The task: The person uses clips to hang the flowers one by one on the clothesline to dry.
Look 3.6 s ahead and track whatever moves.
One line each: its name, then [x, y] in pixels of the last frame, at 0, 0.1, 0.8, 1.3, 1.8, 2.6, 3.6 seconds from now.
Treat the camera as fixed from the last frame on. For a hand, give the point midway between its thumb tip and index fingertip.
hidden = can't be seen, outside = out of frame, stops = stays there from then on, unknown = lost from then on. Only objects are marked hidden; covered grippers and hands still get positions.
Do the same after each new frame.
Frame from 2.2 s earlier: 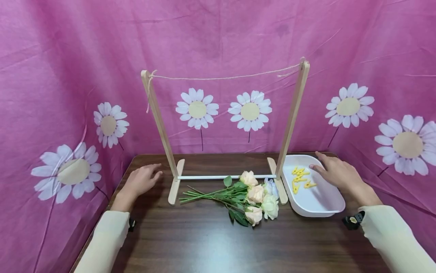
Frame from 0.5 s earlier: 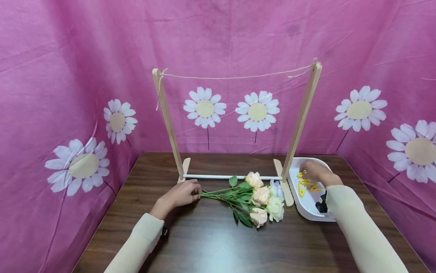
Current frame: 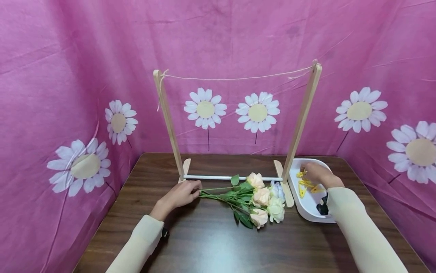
peach rose with green stem: [238, 186] [238, 186] [237, 177] [230, 168] [222, 162] [206, 154] [192, 131]
yellow plastic clip: [301, 174] [300, 174] [307, 161] [308, 148] [310, 129] [286, 121] [205, 81]
left hand: [204, 195] [204, 193] [208, 176] [208, 162] [205, 148] [203, 119] [194, 86]
right hand: [309, 177] [309, 176] [315, 163] [317, 146] [321, 128] [292, 121] [208, 73]

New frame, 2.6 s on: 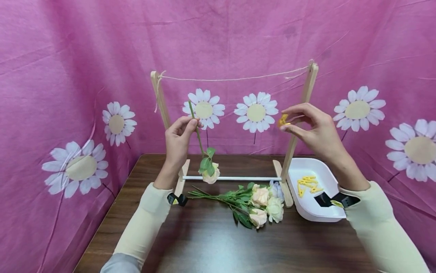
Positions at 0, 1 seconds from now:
peach rose with green stem: [204, 155] [190, 132]
yellow plastic clip: [283, 121] [201, 81]
left hand: [201, 120] [191, 87]
right hand: [289, 120] [205, 74]

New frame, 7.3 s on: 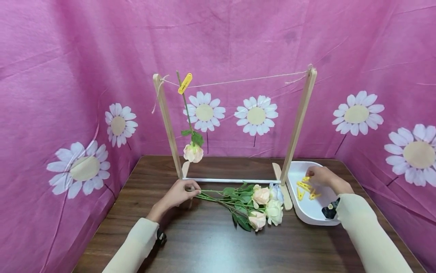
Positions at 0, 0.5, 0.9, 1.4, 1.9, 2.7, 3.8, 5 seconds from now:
leafy peach rose with green stem: [240, 193] [238, 190] [239, 188] [239, 186] [238, 183] [231, 164] [218, 129] [212, 124]
yellow plastic clip: [307, 179] [308, 168] [303, 162] [301, 152] [304, 139] [308, 122] [255, 114] [218, 75]
left hand: [204, 194] [205, 183] [208, 178] [210, 173] [218, 168] [219, 147] [218, 97] [216, 89]
right hand: [317, 182] [315, 171] [310, 161] [309, 151] [312, 138] [313, 121] [262, 113] [223, 68]

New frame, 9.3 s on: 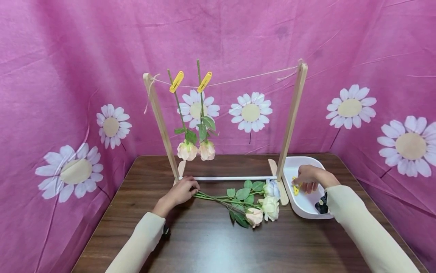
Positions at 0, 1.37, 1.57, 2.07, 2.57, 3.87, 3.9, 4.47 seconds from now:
peach rose with brown stem: [234, 209] [240, 205] [241, 204] [237, 201] [229, 197] [233, 188] [233, 188] [224, 177]
yellow plastic clip: hidden [293, 174] [292, 173] [293, 173] [294, 166] [292, 149] [292, 148] [302, 131]
left hand: [201, 193] [205, 191] [206, 189] [205, 179] [212, 178] [213, 180] [212, 180] [212, 170]
right hand: [304, 186] [304, 187] [304, 187] [304, 181] [298, 171] [294, 151] [294, 150] [307, 130]

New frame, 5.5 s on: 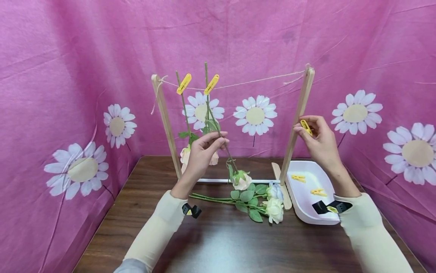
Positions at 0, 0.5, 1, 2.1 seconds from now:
peach rose with brown stem: [229, 155] [232, 138] [233, 131] [230, 127]
yellow plastic clip: [307, 127] [286, 125] [267, 114] [232, 79]
left hand: [229, 137] [238, 119] [241, 109] [236, 102]
right hand: [304, 124] [286, 123] [272, 113] [240, 65]

